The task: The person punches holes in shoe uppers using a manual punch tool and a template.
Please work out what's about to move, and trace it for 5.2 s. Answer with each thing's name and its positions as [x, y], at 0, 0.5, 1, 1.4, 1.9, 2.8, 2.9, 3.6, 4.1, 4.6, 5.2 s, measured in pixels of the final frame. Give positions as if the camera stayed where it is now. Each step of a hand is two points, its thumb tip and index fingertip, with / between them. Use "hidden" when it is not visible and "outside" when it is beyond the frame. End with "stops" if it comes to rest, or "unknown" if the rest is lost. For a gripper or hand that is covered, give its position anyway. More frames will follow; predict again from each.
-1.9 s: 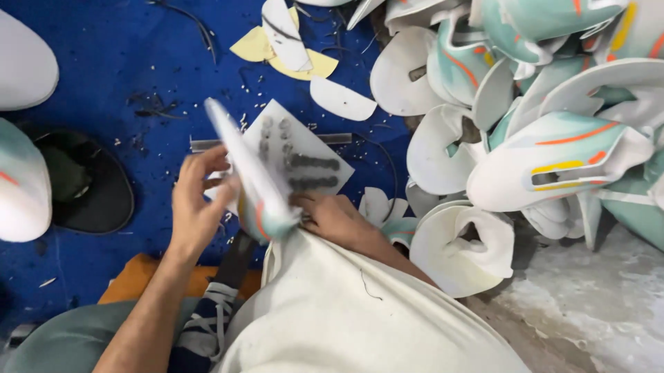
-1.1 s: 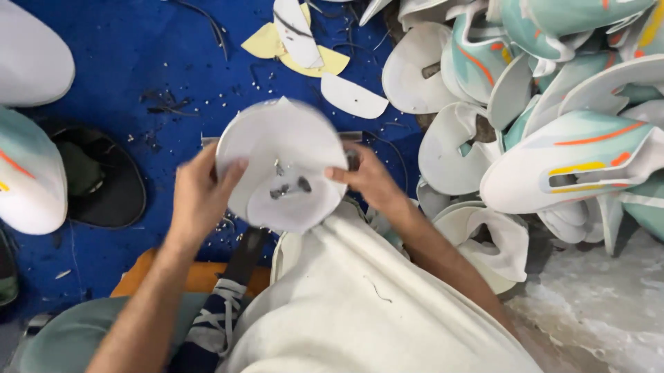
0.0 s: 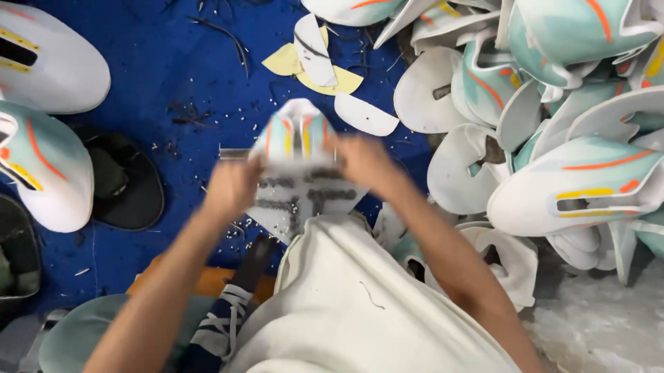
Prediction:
white and teal shoe upper with orange stripes: [297, 137] [301, 167] [310, 169] stops
flat metal striking bar with wrapped handle: [242, 285] [242, 285] [242, 285] [242, 285] [241, 278] [262, 214] [244, 216] [240, 193] [273, 181] [293, 191] [182, 293]
thin metal hole punch: hidden hidden hidden [344, 148] [320, 157] [328, 145] [319, 152] [322, 133] [335, 123] [332, 135] [321, 133]
left hand: [260, 170]/[264, 161] [288, 229]/[288, 215] [270, 170]/[259, 154] [251, 257]/[234, 224] [238, 309]/[219, 274] [276, 261]/[253, 245] [273, 270]/[248, 254] [279, 251]/[254, 233] [286, 235]/[263, 226] [294, 232]/[270, 220] [282, 237]/[257, 227]
right hand: [341, 164]/[324, 143] [338, 214]/[330, 198] [374, 176]/[367, 159] [334, 154]/[331, 150] [313, 164]/[311, 161] [322, 146]/[317, 148] [311, 153]/[309, 156] [315, 133]/[313, 139] [333, 117]/[325, 121] [327, 127]/[322, 135] [310, 134]/[309, 128]

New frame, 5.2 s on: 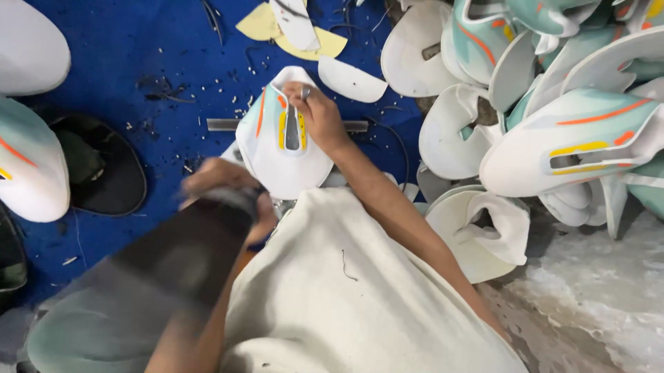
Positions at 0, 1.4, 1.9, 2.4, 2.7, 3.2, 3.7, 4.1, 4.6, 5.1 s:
flat metal striking bar with wrapped handle: [161, 269] [208, 173] [210, 217] [89, 339] [255, 165] [261, 153] [150, 287] [193, 133] [237, 144] [200, 181]
thin metal hole punch: [304, 96] [280, 124] [273, 147] [282, 110] [282, 108] [283, 103] [283, 99] [291, 81] [298, 73] [279, 96]
left hand: [269, 208]/[241, 199] [248, 228]/[221, 229] [266, 225]/[239, 205] [247, 240]/[202, 230] [267, 213]/[242, 207] [269, 200]/[244, 187] [269, 206]/[225, 189] [250, 206]/[217, 187] [262, 197]/[237, 185] [265, 183]/[236, 174]
right hand: [292, 97]/[292, 91] [271, 124]/[268, 127] [277, 149]/[265, 138] [273, 116]/[273, 122] [281, 125]/[276, 123] [277, 128]/[275, 121] [274, 104]/[273, 104] [285, 73]/[281, 82] [288, 64]/[282, 73] [270, 99]/[266, 88]

